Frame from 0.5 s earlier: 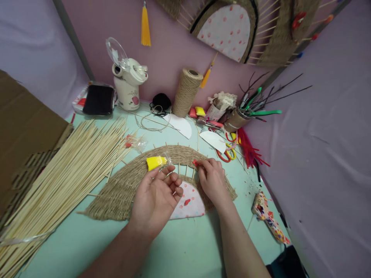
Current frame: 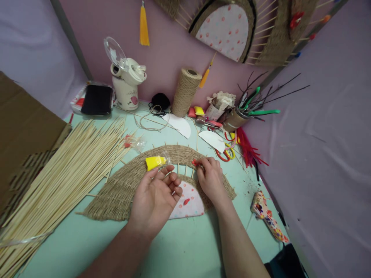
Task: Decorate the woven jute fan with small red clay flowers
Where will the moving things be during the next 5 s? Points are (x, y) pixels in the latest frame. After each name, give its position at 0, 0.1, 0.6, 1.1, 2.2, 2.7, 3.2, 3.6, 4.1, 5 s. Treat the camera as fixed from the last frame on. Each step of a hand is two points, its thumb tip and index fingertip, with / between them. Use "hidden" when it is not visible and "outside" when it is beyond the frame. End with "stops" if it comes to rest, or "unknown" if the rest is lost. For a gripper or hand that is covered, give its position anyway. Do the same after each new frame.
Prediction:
left hand: (160, 169)/(170, 168) (161, 168)/(170, 168) (161, 168)/(170, 167) (161, 168)/(170, 168) (161, 168)/(171, 167) (161, 168)/(171, 167) (160, 167)/(170, 165) (160, 167)/(169, 164) (163, 167)/(170, 164) (192, 192)/(193, 191)
right hand: (201, 166)/(195, 163) (201, 166)/(195, 163) (197, 163)/(195, 164) (203, 164)/(199, 161) (198, 165)/(194, 158) (195, 167)/(189, 160) (203, 167)/(197, 158) (203, 169)/(198, 162) (201, 170)/(195, 166) (208, 167)/(204, 161)

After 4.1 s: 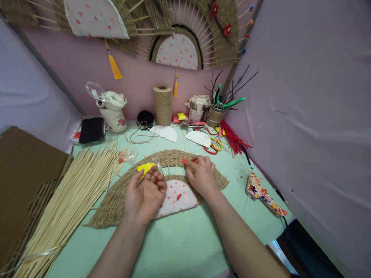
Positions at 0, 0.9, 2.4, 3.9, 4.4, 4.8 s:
yellow clay packet: (146, 168) (146, 168) (170, 173) (169, 172) (137, 176) (137, 176)
tiny yellow clay ball: hidden hidden hidden (186, 174) (184, 168) (189, 165)
left hand: (148, 170)/(154, 166) (176, 185)/(174, 183) (164, 180)/(171, 168) (160, 178)/(166, 168) (160, 172)/(159, 167) (174, 177)/(176, 180)
right hand: (189, 167)/(184, 165) (192, 162)/(188, 158) (185, 168)/(186, 164) (185, 174)/(187, 175) (185, 168)/(184, 169) (176, 180)/(166, 178)

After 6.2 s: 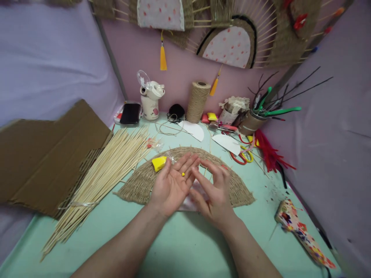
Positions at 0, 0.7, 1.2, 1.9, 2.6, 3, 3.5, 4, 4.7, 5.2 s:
tiny yellow clay ball: (183, 175) hidden hidden (181, 183) (213, 160) (206, 162) stops
left hand: (172, 156)/(190, 152) (158, 153)/(184, 152) (157, 152)/(182, 150) (162, 155)/(189, 153) (164, 156)/(182, 154) (168, 158)/(181, 157) stops
right hand: (193, 187)/(192, 169) (170, 221)/(170, 182) (172, 216)/(172, 182) (191, 183)/(185, 179) (216, 158)/(213, 159) (210, 159)/(207, 161) (210, 161)/(205, 162) (215, 166)/(207, 160) (217, 167)/(209, 159) (215, 168)/(206, 161)

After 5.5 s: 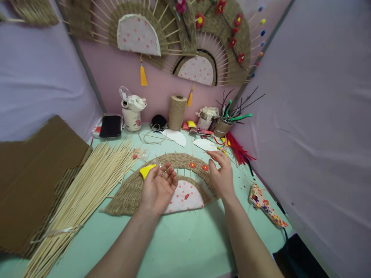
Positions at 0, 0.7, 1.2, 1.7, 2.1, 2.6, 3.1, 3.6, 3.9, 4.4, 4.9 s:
yellow clay packet: (147, 171) (154, 170) (151, 171) (156, 166) (155, 175) (157, 176) (157, 176) (157, 176) hidden hidden hidden
clear wrapper of red clay: (139, 154) (139, 154) (139, 154) (139, 154) (139, 154) (140, 154) (157, 155) (172, 163) (172, 166) (171, 173) (172, 171)
left hand: (160, 166)/(168, 164) (164, 172)/(157, 153) (156, 180)/(149, 157) (156, 174)/(153, 156) (157, 182)/(155, 168) (139, 160)/(143, 150) (158, 157)/(158, 150) (168, 169)/(171, 161) (166, 170)/(173, 162) (172, 175)/(176, 169) (169, 166)/(168, 162)
right hand: (213, 160)/(206, 152) (208, 157)/(202, 152) (216, 153)/(216, 150) (197, 158)/(194, 155) (194, 161)/(188, 159) (208, 157)/(203, 154) (196, 160)/(192, 155) (184, 167)/(178, 164) (183, 169)/(174, 164) (180, 173)/(172, 171) (180, 173)/(178, 174)

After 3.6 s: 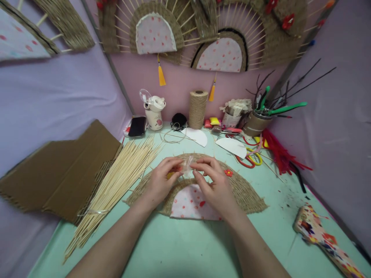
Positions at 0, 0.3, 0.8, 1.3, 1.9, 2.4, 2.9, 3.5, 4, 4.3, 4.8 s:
clear wrapper of red clay: (187, 164) (186, 167) (185, 175) (185, 173) (186, 171) (188, 171) (188, 170) (187, 171) (188, 173) (187, 173) (185, 171)
left hand: (181, 170)/(185, 162) (179, 172)/(187, 163) (185, 178)/(190, 171) (181, 167)/(182, 163) (180, 166)/(178, 166) (186, 173)/(186, 165) (186, 172)/(183, 168) (186, 171)/(187, 170) (187, 172)/(189, 174) (184, 172)/(182, 164) (181, 167)/(178, 160)
right hand: (197, 171)/(190, 167) (196, 172)/(186, 166) (193, 177)/(183, 173) (192, 177)/(189, 178) (194, 173)/(186, 174) (193, 171)/(186, 172) (195, 171)/(187, 165) (192, 173)/(183, 170) (190, 174)/(183, 170) (188, 174)/(183, 174) (195, 169)/(193, 171)

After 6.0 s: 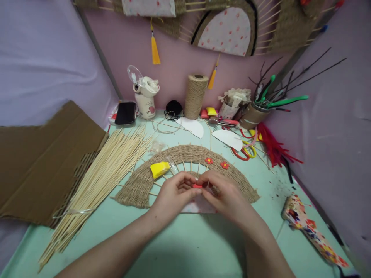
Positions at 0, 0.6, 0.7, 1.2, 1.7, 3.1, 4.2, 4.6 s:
left hand: (204, 191)/(200, 184) (200, 187)/(195, 182) (201, 188)/(195, 180) (195, 183)/(196, 183) (192, 188)/(197, 188) (165, 158)/(185, 160) (154, 153)/(180, 154) (154, 152)/(181, 153)
right hand: (201, 188)/(197, 187) (201, 184)/(195, 185) (201, 184)/(195, 185) (201, 182)/(197, 185) (206, 183)/(206, 185) (178, 194)/(171, 191) (171, 203)/(167, 178) (171, 204)/(168, 178)

